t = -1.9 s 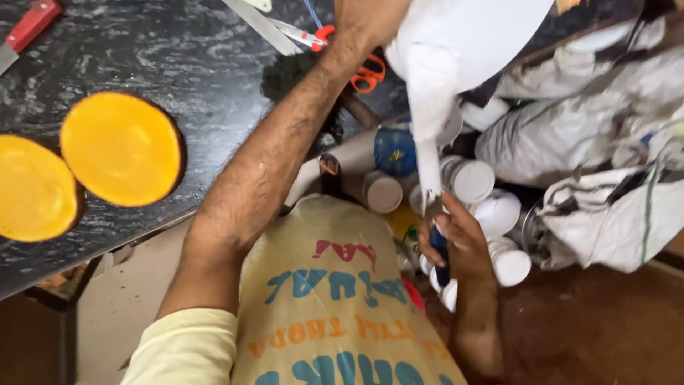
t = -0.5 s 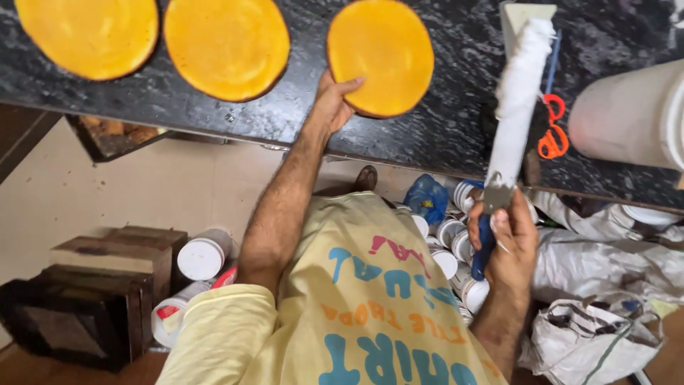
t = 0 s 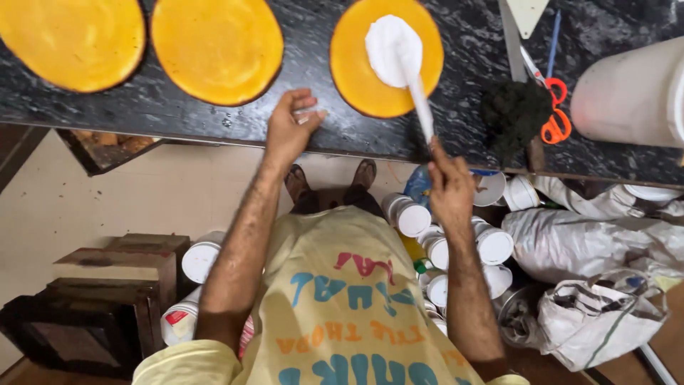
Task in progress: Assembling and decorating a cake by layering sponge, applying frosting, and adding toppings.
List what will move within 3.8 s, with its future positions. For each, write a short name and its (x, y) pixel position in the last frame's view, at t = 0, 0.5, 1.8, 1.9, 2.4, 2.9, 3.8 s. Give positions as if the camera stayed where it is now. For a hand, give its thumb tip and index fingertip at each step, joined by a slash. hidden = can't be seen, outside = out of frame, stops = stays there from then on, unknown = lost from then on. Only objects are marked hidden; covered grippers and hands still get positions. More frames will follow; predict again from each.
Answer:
blue-handled icing spatula: (420, 104) (401, 85) (397, 135) (399, 133) (389, 88) (468, 75) (406, 78)
left hand: (323, 115)/(307, 92) (315, 149)/(307, 116) (305, 144)/(303, 115) (305, 143)/(303, 114) (304, 139)/(304, 117) (306, 144)/(304, 116) (305, 145)/(304, 119)
right hand: (426, 164)/(428, 138) (421, 137)/(419, 114) (424, 175)/(416, 153) (418, 167)/(412, 146) (411, 122)/(406, 101) (469, 121)/(468, 97) (417, 127)/(412, 103)

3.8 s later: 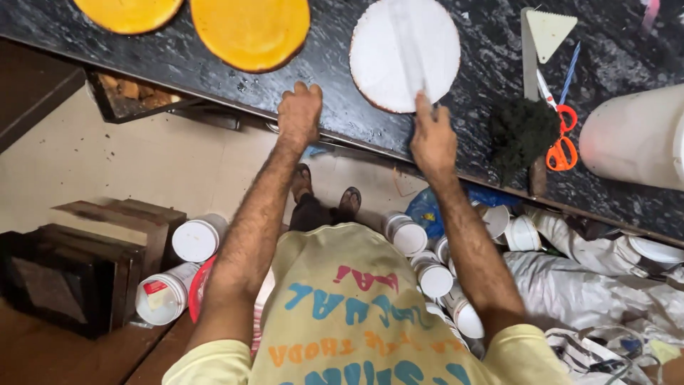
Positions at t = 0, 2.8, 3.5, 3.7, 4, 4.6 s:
blue-handled icing spatula: (411, 64) hidden hidden outside stops
white tub of golden crumb topping: hidden (506, 266) (538, 202) (485, 200) (442, 187) (432, 171)
round white tub lid: hidden (509, 266) (626, 221) (538, 208) (644, 117) (631, 98)
right hand: (420, 124)/(418, 99) (498, 277)/(497, 278) (596, 251)/(654, 238) (503, 258)/(526, 242) (597, 151)/(625, 146) (403, 191)/(400, 169)

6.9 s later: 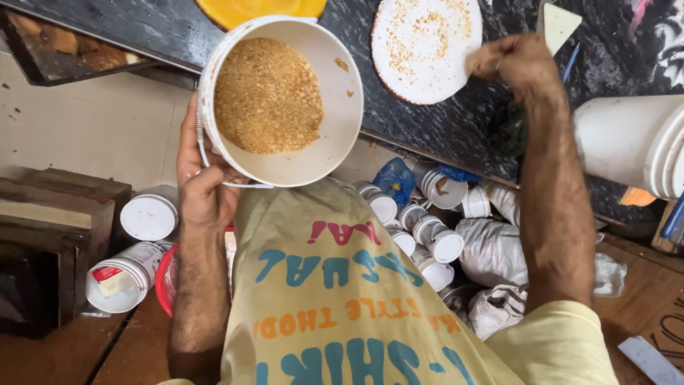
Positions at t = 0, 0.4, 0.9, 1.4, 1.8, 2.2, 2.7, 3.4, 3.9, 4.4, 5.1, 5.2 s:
white tub of golden crumb topping: (281, 102) (286, 107) (276, 113) (283, 109) (275, 114) (260, 130) (276, 120) (336, 143) (363, 135) (270, 114) (286, 120) (286, 119)
left hand: (227, 175)/(197, 94) (232, 178)/(204, 97) (225, 183)/(196, 102) (229, 184)/(198, 103) (223, 190)/(190, 111) (210, 205)/(174, 128) (222, 197)/(187, 122) (284, 198)/(265, 122) (314, 190)/(306, 118) (233, 200)/(197, 126) (241, 199)/(216, 123) (242, 199)/(219, 123)
right hand: (487, 50)/(480, 51) (489, 40)/(485, 35) (501, 32)/(499, 36) (449, 64)/(447, 58) (452, 29)/(453, 31) unknown

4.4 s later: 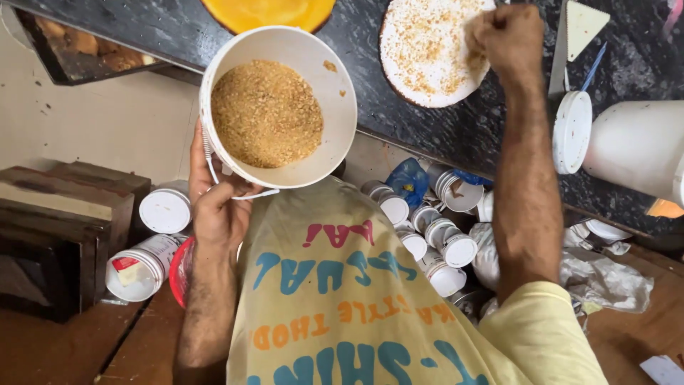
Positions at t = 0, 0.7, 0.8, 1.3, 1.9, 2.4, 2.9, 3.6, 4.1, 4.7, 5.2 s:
round yellow sponge layer: (267, 11) (267, 11) (267, 11) (267, 11) (267, 11) (267, 11) (267, 11) outside outside (382, 19) (409, 2)
white tub of golden crumb topping: (279, 108) (293, 114) (294, 114) (317, 117) (544, 83) hidden hidden outside stops
left hand: (239, 190)/(206, 117) (246, 190)/(225, 115) (247, 190)/(228, 114) (265, 187)/(243, 108) (518, 229)/(506, 153) (539, 243)/(507, 187) (409, 128)/(360, 74) (233, 0)/outside outside (326, 40)/(324, 14) (358, 15)/outside
right hand: (480, 24)/(473, 26) (497, 39)/(493, 38) (499, 23)/(498, 18) (515, 7)/outside (623, 133)/(604, 105) (559, 347)/(573, 344) (393, 3)/outside (314, 8)/(328, 6) (279, 2)/outside (406, 58)/(424, 25) (434, 40)/(459, 12)

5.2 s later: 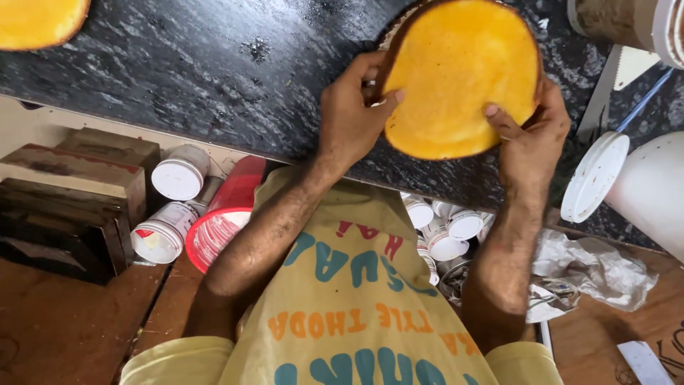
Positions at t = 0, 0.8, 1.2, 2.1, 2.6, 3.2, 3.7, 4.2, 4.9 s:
blue-handled icing spatula: hidden hidden hidden outside (638, 275) (597, 210) (581, 231) (555, 216) (619, 226)
large white frosting bucket: (652, 192) (652, 192) (652, 192) (652, 192) outside (674, 241) (643, 225) (638, 213) outside
round yellow sponge layer: (461, 79) (429, 70) (413, 46) stops
left hand: (402, 92)/(392, 54) (419, 26)/outside unknown
right hand: (485, 106)/(518, 77) (482, 112)/(516, 88) (475, 127)/(496, 107) outside (648, 334)/(658, 318) (554, 209)/(561, 189) (550, 255)/(564, 240) (528, 230)/(547, 211) (557, 279)/(580, 246)

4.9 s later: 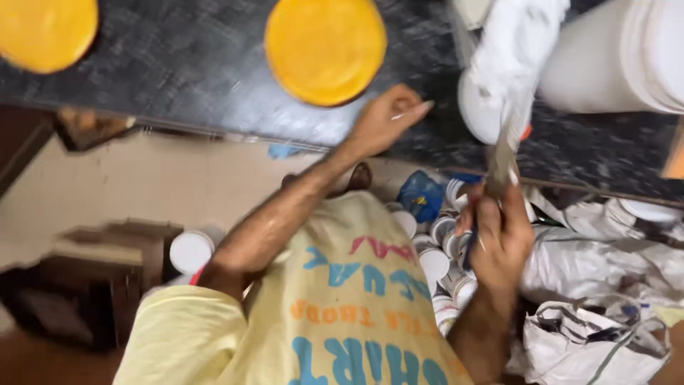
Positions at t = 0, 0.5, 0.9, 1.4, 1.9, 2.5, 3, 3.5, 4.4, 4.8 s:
blue-handled icing spatula: (509, 134) (361, 40) (356, 23) (305, 45) (386, 29) (421, 21) (346, 24) (310, 62) (375, 28) (322, 39)
left hand: (417, 104)/(409, 103) (261, 114)/(226, 79) (264, 118)/(231, 76) stops
right hand: (477, 194)/(487, 162) (371, 98)/(370, 69) (366, 81)/(364, 54) (334, 94)/(327, 68) (402, 74)/(404, 46) (417, 83)/(420, 58) (362, 76)/(357, 47) (343, 101)/(336, 77) (381, 80)/(374, 50) (345, 89)/(345, 61)

